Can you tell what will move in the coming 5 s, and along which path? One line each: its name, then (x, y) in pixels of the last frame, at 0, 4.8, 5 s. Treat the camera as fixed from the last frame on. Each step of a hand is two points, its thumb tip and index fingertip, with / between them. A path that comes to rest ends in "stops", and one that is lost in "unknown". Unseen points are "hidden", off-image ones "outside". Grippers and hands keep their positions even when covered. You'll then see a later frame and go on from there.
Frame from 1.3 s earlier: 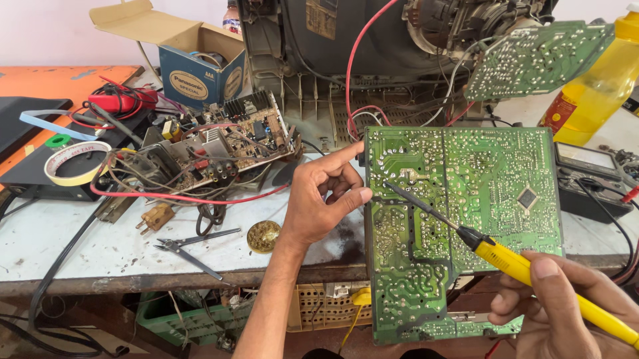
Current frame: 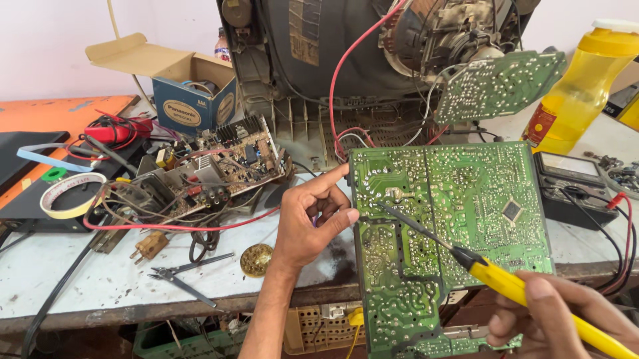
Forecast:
yellow soldering iron: (496, 279) hidden (389, 325)
left hand: (356, 215)/(350, 166) (198, 279)/(179, 232) (197, 281)/(173, 246)

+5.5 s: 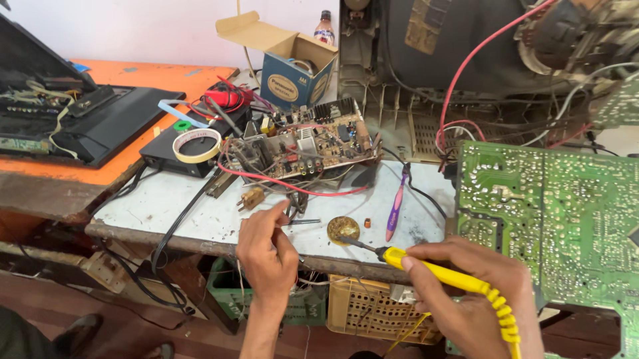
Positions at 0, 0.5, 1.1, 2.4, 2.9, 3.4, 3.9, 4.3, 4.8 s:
yellow soldering iron: (419, 266) (392, 248) (376, 233) (374, 241) (586, 315) (632, 309) (618, 308) (613, 303) (616, 301)
left hand: (274, 230)/(282, 200) (264, 231)/(272, 208) (259, 231)/(266, 206) (231, 236)/(200, 190) (314, 221)/(310, 190) (449, 205)/(441, 156) (453, 213)/(452, 163) stops
right hand: (414, 264)/(410, 253) (388, 246)/(386, 238) (367, 230)/(366, 224) (375, 237)/(373, 231) outside/(627, 313) outside outside outside outside

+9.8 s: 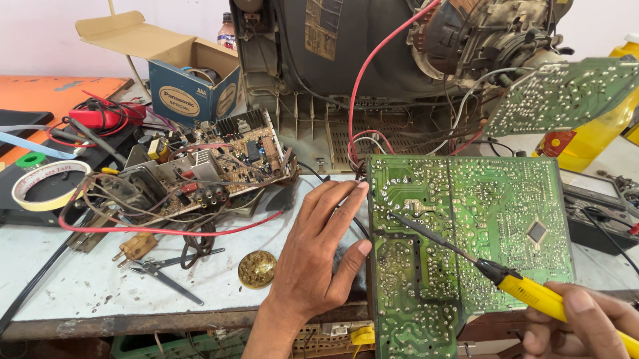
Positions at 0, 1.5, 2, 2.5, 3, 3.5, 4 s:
right hand: (581, 295)/(560, 295) (582, 297)/(556, 294) (581, 295)/(558, 296) (583, 295)/(556, 295) (586, 290)/(560, 293) (590, 293)/(562, 291) (590, 286)/(564, 287)

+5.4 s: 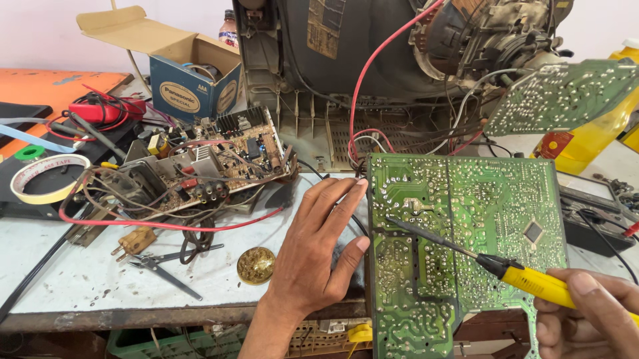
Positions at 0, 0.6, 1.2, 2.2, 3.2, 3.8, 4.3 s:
yellow soldering iron: (526, 280) (533, 277) (539, 272) stops
right hand: (584, 275)/(563, 281) (591, 272)/(567, 279) (594, 264)/(566, 269) (600, 263)/(570, 268) (597, 264)/(569, 275) (593, 265)/(569, 277) (594, 263)/(564, 269)

